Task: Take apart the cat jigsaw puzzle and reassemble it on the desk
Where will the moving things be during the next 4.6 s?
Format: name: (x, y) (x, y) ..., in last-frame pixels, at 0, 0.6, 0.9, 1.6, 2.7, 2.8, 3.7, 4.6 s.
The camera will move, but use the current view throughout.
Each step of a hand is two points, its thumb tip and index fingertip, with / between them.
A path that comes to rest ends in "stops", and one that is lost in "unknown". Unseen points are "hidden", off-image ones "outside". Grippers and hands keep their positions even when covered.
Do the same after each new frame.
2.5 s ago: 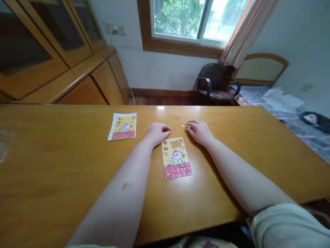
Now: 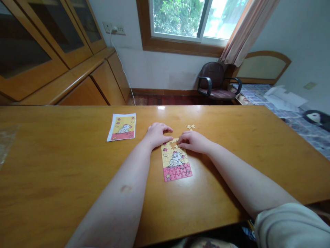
yellow jigsaw piece: (191, 130) (191, 130) (191, 130) (191, 130) (191, 131) (192, 132) (182, 136) (173, 144)
right hand: (179, 146)/(178, 145) (180, 144)/(177, 145) (180, 148)/(178, 147) (180, 147)/(178, 146) (195, 127)/(191, 127) (197, 126)/(194, 127) (186, 136)/(185, 137) (175, 145)/(171, 145)

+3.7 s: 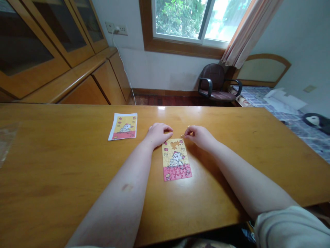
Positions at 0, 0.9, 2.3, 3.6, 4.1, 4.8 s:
yellow jigsaw piece: (183, 136) (173, 145) (173, 145) (172, 142) stops
right hand: (186, 137)/(185, 137) (176, 146)/(172, 146) (175, 145)/(174, 144) (173, 144)/(173, 144) stops

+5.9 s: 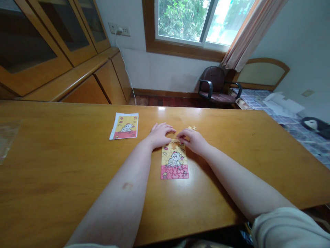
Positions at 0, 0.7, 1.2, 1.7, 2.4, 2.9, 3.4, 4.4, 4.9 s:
yellow jigsaw piece: (190, 127) (190, 127) (190, 127) (190, 127) (190, 127) (190, 127) (185, 131) (174, 140) (174, 142)
right hand: (179, 139)/(176, 139) (175, 143)/(173, 144) (176, 144)/(174, 144) (176, 146)/(173, 146) (178, 143)/(179, 141) (174, 148)/(173, 144) (185, 131)/(183, 128) (177, 141)/(176, 140) (176, 143)/(175, 143)

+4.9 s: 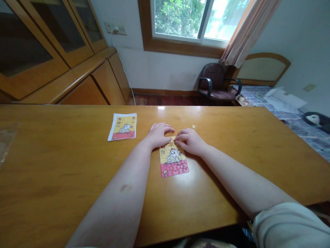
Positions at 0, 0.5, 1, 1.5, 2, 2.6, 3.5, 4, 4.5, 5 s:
yellow jigsaw piece: (194, 127) (194, 127) (192, 129) (191, 130) (186, 137) (176, 142) (174, 142) (174, 142) (173, 144) (171, 144)
right hand: (176, 142)/(175, 142) (176, 144)/(175, 144) (182, 134)/(181, 133) (191, 131)/(189, 132) (187, 137)/(186, 137) (179, 144)/(178, 143) (178, 146)/(174, 146) (176, 149)/(176, 146) (175, 149)/(174, 150) (174, 151)/(171, 149)

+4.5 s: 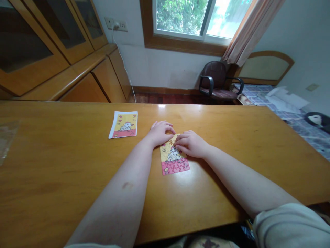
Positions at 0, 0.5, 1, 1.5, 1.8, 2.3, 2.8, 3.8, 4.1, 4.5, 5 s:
cat jigsaw puzzle: (174, 154) (174, 154) (174, 154) (173, 153) (177, 144) (175, 141) (174, 140) stops
left hand: (172, 135)/(174, 134) (174, 136)/(174, 134) (173, 134)/(175, 133) (171, 133)/(174, 131) (167, 137)/(174, 126) (166, 130)/(171, 126) (166, 137)/(166, 138) (168, 160)/(157, 137) (168, 160)/(157, 137) (168, 161)/(161, 139) (162, 131)/(155, 123)
right hand: (176, 148)/(174, 148) (174, 150)/(171, 147) (172, 151)/(170, 144) (173, 150)/(172, 141) (179, 139)/(177, 132) (176, 136)/(175, 130) (175, 136)/(173, 133) (185, 161)/(188, 137) (184, 162)/(189, 138) (184, 161)/(188, 138) (180, 129)/(183, 130)

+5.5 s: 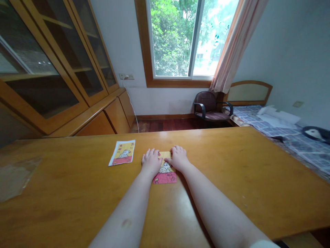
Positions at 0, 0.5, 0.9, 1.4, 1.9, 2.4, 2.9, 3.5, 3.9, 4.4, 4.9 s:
left hand: (161, 157)/(160, 153) (161, 155)/(162, 155) (161, 154)/(164, 153) (171, 159)/(166, 145) (173, 168)/(171, 159) (172, 165)/(171, 155) (167, 159)/(170, 155) (174, 168)/(168, 154) (174, 169)/(170, 158) (171, 157)/(170, 151) (170, 154)/(170, 153)
right hand: (165, 157)/(171, 152) (169, 153)/(167, 151) (162, 167)/(162, 154) (171, 149)/(170, 146) (172, 146)/(170, 145) (172, 147)/(170, 145) (174, 147)/(171, 144) (175, 144)/(172, 144) (172, 158)/(171, 156) (170, 151)/(170, 147) (168, 151)/(168, 151)

